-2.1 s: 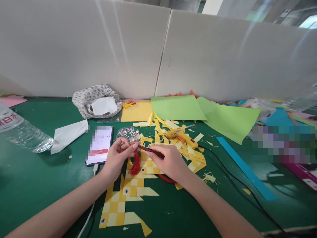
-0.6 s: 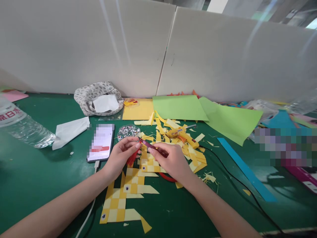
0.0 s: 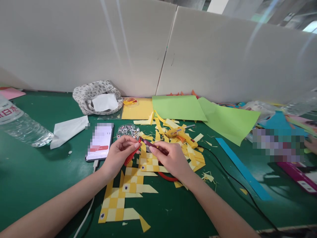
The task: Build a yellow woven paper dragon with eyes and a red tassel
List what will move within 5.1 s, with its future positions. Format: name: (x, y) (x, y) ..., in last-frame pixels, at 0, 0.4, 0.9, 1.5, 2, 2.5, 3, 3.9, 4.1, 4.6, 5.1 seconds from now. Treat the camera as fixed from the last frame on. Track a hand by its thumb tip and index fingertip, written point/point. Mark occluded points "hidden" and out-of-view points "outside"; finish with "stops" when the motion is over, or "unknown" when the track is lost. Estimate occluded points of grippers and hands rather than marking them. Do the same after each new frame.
left hand: (139, 143)/(136, 143) (143, 151)/(140, 147) (142, 146)/(140, 148) (139, 141)/(135, 150) (140, 144)/(136, 146) (141, 147)/(141, 149) (141, 146)/(138, 147) (141, 148)/(138, 146) (142, 147)/(140, 146) (140, 147)/(138, 148) (140, 146)/(137, 149)
right hand: (151, 147)/(150, 151) (151, 148)/(151, 152) (152, 147)/(151, 152) (151, 149)/(153, 157) (152, 147)/(151, 152) (153, 149)/(150, 148) (152, 148)/(150, 148) (149, 149)/(154, 158) (150, 149)/(155, 158) (153, 147)/(158, 154) (155, 146)/(158, 152)

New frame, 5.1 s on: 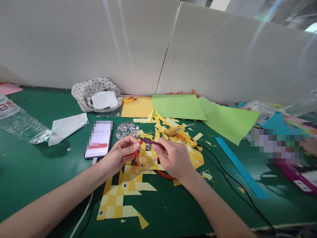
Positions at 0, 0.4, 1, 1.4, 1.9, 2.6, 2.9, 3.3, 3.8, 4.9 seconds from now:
red tassel: (135, 155) (134, 160) (128, 152) (137, 147) (135, 146) (138, 145) (138, 145) (139, 147) (139, 147) (137, 141)
maroon craft knife: (154, 144) (151, 146) (158, 140) (168, 136) (153, 148) (152, 146) (152, 147) (150, 147) (148, 147) (153, 143)
left hand: (140, 144)/(137, 147) (144, 148)/(141, 154) (136, 146)/(131, 160) (138, 147)/(133, 159) (137, 144)/(133, 155) (136, 148)/(138, 150) (137, 148)/(139, 148) (138, 150)/(134, 160) (136, 152)/(136, 157) (132, 145)/(133, 150)
right hand: (154, 144)/(157, 151) (151, 148)/(155, 154) (164, 137)/(166, 144) (167, 138)/(172, 147) (155, 149)/(160, 152) (155, 148)/(158, 150) (155, 148)/(158, 149) (153, 148)/(156, 151) (151, 149)/(154, 152) (154, 144)/(158, 149)

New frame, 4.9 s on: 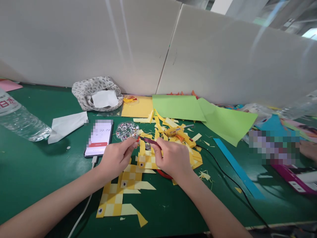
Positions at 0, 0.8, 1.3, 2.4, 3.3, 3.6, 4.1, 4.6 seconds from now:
left hand: (133, 144)/(133, 149) (131, 146)/(136, 147) (132, 149)/(138, 151) (131, 141)/(134, 145) (135, 142)/(136, 144) (137, 145)/(137, 148) (136, 150)/(135, 156) (134, 145)/(135, 150)

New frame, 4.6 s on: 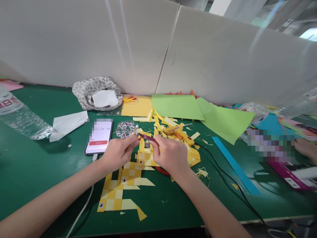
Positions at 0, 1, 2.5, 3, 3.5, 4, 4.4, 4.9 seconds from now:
red tassel: (139, 139) (142, 145) (150, 162) (139, 163) (138, 163) (137, 162) (142, 178) (190, 153)
maroon craft knife: (152, 139) (162, 137) (168, 144) (161, 143) (187, 147) (187, 155) (198, 170) (198, 170)
left hand: (134, 143)/(135, 147) (142, 147)/(142, 157) (130, 139)/(128, 141) (146, 158)/(144, 161) (145, 153)/(145, 161) (142, 149)/(148, 155) (149, 165)/(153, 178) (121, 172)/(112, 163)
right hand: (153, 141)/(156, 146) (153, 139)/(157, 143) (154, 147)/(155, 152) (151, 142)/(153, 148) (186, 147)/(187, 151) (172, 151)/(172, 150) (149, 161)/(149, 161) (185, 140)/(186, 145)

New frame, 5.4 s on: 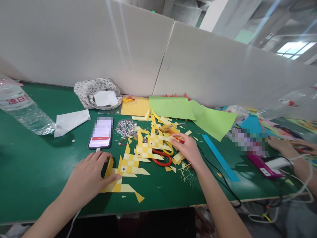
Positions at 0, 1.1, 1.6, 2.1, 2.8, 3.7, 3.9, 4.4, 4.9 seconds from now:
red tassel: (180, 139) (171, 165) (142, 176) (174, 140) (165, 167) (172, 177) (174, 179) stops
yellow woven paper dragon: (130, 165) (140, 136) (136, 134) (135, 131) (136, 131) (137, 128) (138, 125) (141, 95) (142, 132)
left hand: (119, 170)/(111, 161) (128, 112)/(127, 101) (142, 111)/(147, 103) (142, 112)/(144, 106) (130, 170)/(136, 163) (132, 147)/(140, 145) (130, 143)/(134, 147) (124, 91)/(123, 92) (130, 150)/(129, 151)
right hand: (170, 138)/(172, 137) (163, 162)/(166, 167) (138, 172)/(143, 176) (166, 134)/(174, 146) (159, 149)/(156, 150) (161, 160)/(158, 166) (164, 161)/(160, 168) stops

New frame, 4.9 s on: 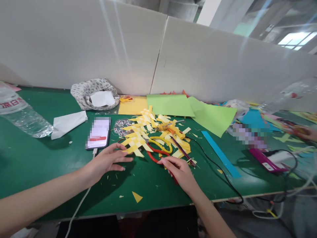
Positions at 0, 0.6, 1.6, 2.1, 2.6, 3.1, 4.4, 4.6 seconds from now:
red tassel: (174, 177) (145, 176) stops
yellow woven paper dragon: (140, 130) (140, 130) (131, 128) stops
left hand: (126, 149)/(126, 150) (123, 162)/(128, 159) (128, 152)/(125, 153) (131, 140)/(129, 132) (131, 141)/(130, 131) (129, 141)/(130, 130) (127, 140)/(131, 133) (127, 140)/(130, 132)
right hand: (162, 159)/(158, 164) (144, 143)/(143, 146) (139, 122)/(139, 123) (132, 123)/(135, 124) (161, 114)/(163, 117) (162, 126)/(158, 124) (168, 123)/(168, 121) (159, 137)/(154, 130)

